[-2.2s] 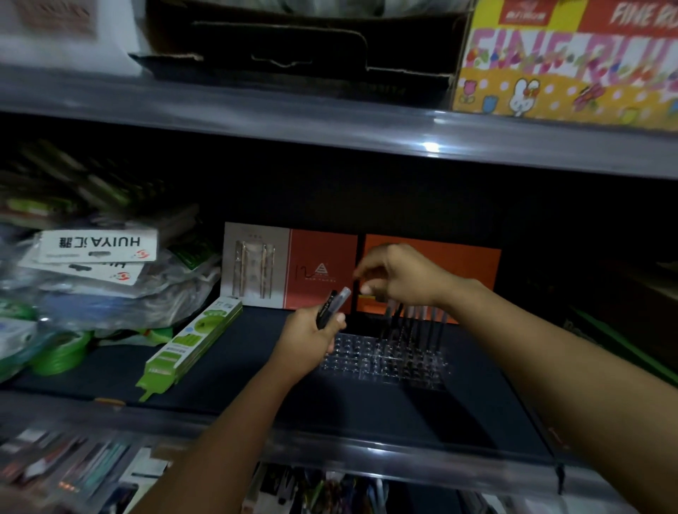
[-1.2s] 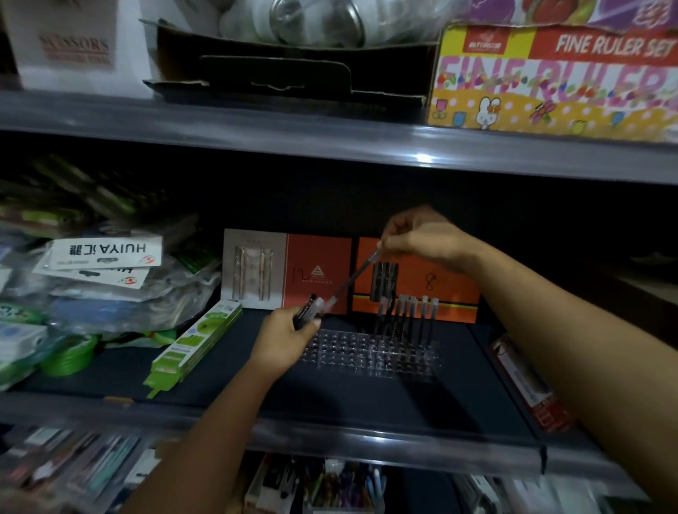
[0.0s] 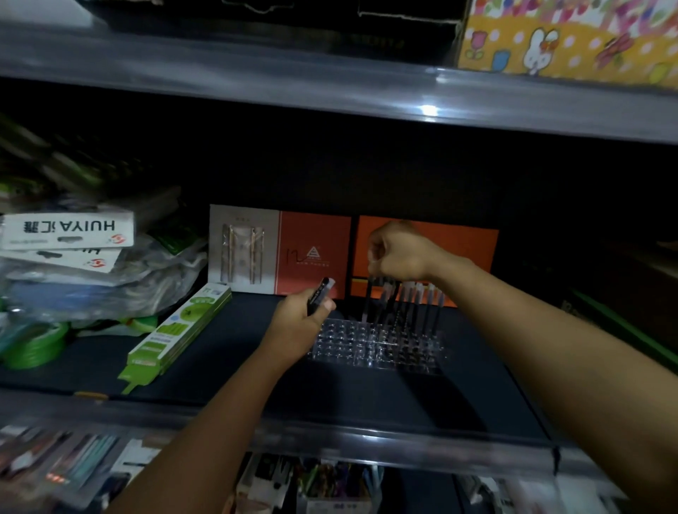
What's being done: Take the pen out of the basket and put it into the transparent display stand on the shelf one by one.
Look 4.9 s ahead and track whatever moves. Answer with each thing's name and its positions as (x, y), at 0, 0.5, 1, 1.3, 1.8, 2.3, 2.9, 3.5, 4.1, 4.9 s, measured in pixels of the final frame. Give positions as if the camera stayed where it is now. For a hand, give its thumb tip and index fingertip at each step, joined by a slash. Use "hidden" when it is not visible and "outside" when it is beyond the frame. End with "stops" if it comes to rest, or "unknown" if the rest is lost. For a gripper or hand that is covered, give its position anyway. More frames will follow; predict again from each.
small bunch of black pens: (318, 298) (319, 301) (315, 300) (319, 302) (307, 312) (306, 302) (306, 303) (300, 304) (288, 306) hidden
black pen with clear cap: hidden hidden hidden (322, 301) (335, 277) (358, 279) (357, 296) (350, 305) hidden hidden
slim black pen: hidden hidden hidden hidden hidden (309, 299) (308, 300) (302, 301) (301, 290) (346, 293)
left hand: (330, 299)/(330, 311) (329, 304)/(333, 313) (327, 301)/(335, 312) (336, 303)/(342, 312) (324, 314)/(321, 328) (321, 301)/(319, 314) (319, 302)/(326, 309) (312, 305)/(318, 312) (305, 304)/(303, 316) (299, 296)/(302, 304)
right hand: (370, 270)/(375, 268) (365, 279)/(373, 279) (352, 276)/(348, 266) (328, 293)/(322, 284) (360, 235)/(362, 240) (371, 237)/(373, 242) (360, 263)/(364, 268) (335, 278)/(329, 261) (321, 260)/(323, 261) (349, 260)/(354, 264)

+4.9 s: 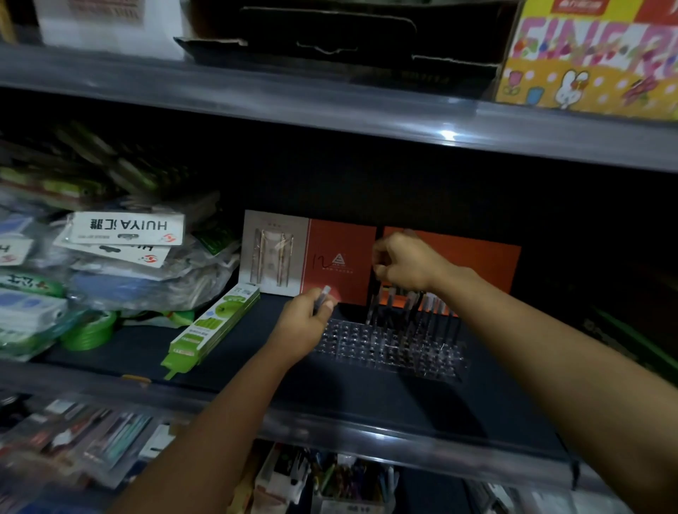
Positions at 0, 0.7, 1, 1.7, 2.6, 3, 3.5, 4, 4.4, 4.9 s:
black pen with clear cap: (320, 302) (318, 304) (315, 305) (325, 302) (360, 294) (361, 299) (363, 303) (361, 302) (359, 304) (354, 308)
left hand: (330, 299)/(331, 307) (327, 300)/(335, 303) (323, 301)/(331, 304) (340, 301)/(342, 309) (316, 319)/(321, 314) (310, 322)/(321, 321) (313, 331)/(319, 333) (309, 338)/(316, 337) (306, 339)/(314, 337) (299, 330)/(304, 331)
right hand: (378, 267)/(382, 272) (371, 280)/(370, 286) (371, 282)/(373, 288) (330, 292)/(329, 289) (375, 261)/(377, 266) (369, 266)/(380, 270) (374, 275)/(373, 284) (374, 274)/(366, 279) (366, 278)/(364, 283) (342, 286)/(335, 270)

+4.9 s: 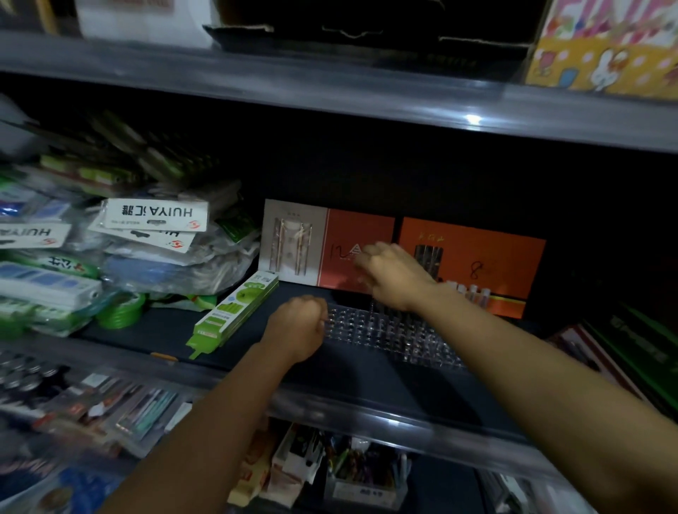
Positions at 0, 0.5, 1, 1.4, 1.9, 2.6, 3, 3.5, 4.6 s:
large bunch of black pens: hidden hidden hidden hidden hidden outside outside outside (295, 285)
left hand: (317, 317)/(322, 318) (222, 349)/(220, 344) outside outside outside outside outside outside (315, 303)/(312, 300)
right hand: (360, 274)/(353, 259) (258, 346)/(255, 334) outside outside outside outside outside outside (317, 247)/(317, 244)

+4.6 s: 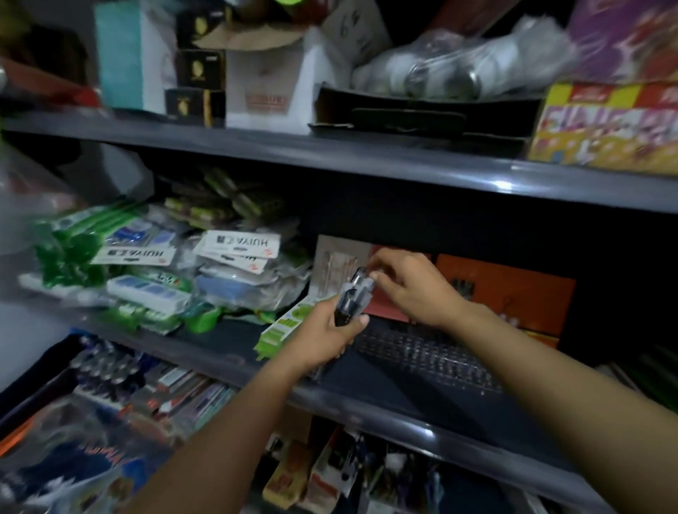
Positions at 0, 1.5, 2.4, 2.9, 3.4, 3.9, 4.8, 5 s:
large bunch of black pens: (351, 300) (367, 284) (367, 293) (367, 296) (345, 294) (357, 293) stops
black pen with clear cap: hidden hidden hidden (374, 292) (391, 273) (396, 301) (392, 309) (392, 310)
left hand: (366, 315)/(364, 313) (380, 293)/(381, 290) (379, 300)/(379, 294) (377, 304)/(375, 300) (356, 306)/(350, 299) (367, 301)/(363, 296) (367, 305)/(368, 301) (367, 307)/(368, 302)
right hand: (370, 271)/(369, 270) (419, 289)/(406, 288) (390, 282)/(387, 273) (384, 275)/(386, 278) (421, 243)/(413, 245) (416, 279)/(408, 281) (403, 295)/(390, 293) (399, 295)/(395, 295)

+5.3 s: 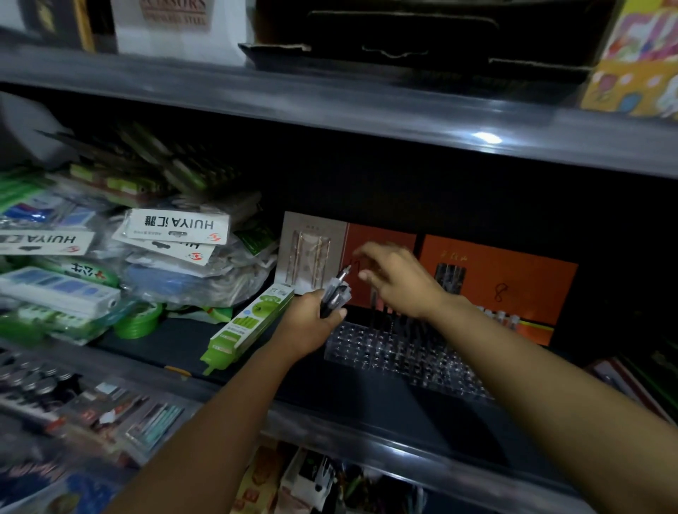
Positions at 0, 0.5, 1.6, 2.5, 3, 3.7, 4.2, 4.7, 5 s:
large bunch of black pens: (334, 297) (338, 305) (310, 300) (313, 297) (320, 295) (312, 296) (298, 292) (303, 293) (305, 297)
slim black pen: hidden (344, 294) (368, 291) (365, 304) (363, 307) hidden hidden hidden hidden
black pen with clear cap: hidden hidden hidden hidden hidden (330, 287) (362, 279) (359, 298) (356, 303)
left hand: (345, 306)/(345, 303) (348, 316)/(346, 307) (318, 305)/(311, 306) (325, 302)/(318, 313) (331, 302)/(324, 311) (330, 301)/(327, 306) (315, 295)/(307, 306) (319, 296)/(311, 306) (320, 300)/(312, 305)
right hand: (360, 272)/(354, 254) (358, 275)/(352, 273) (388, 263)/(379, 264) (378, 279)/(367, 280) (362, 281)/(356, 271) (352, 262)/(344, 263) (382, 246)/(374, 247) (369, 269)/(361, 270) (369, 280)/(356, 282)

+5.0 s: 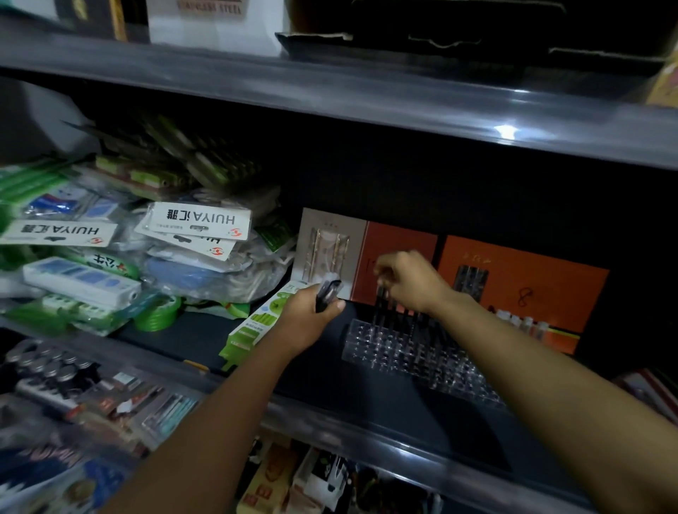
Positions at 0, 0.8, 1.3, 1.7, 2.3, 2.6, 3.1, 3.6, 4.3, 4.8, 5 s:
large bunch of black pens: (326, 296) (330, 296) (332, 293) (309, 297) (314, 297) (314, 296) (318, 296) (341, 309) (314, 307) (310, 300) (316, 298)
slim black pen: hidden hidden (338, 290) (355, 271) (372, 298) (370, 300) hidden hidden hidden hidden hidden
black pen with clear cap: hidden hidden hidden hidden hidden hidden hidden (344, 306) (356, 272) (375, 284) (375, 296)
left hand: (342, 300)/(334, 305) (345, 302)/(339, 303) (348, 304)/(341, 303) (322, 306)/(316, 302) (330, 300)/(324, 301) (328, 300)/(321, 309) (332, 299)/(326, 306) (355, 313)/(350, 309) (324, 310)/(318, 308) (320, 305)/(306, 317) (327, 299)/(316, 312)
right hand: (392, 281)/(379, 282) (349, 282)/(344, 271) (347, 271)/(344, 269) (396, 231)/(389, 234) (399, 265)/(390, 268) (385, 275)/(377, 279) (359, 273)/(357, 271) (342, 297)/(348, 294) (395, 234)/(398, 232) (391, 245)/(393, 251) (382, 262)/(388, 267)

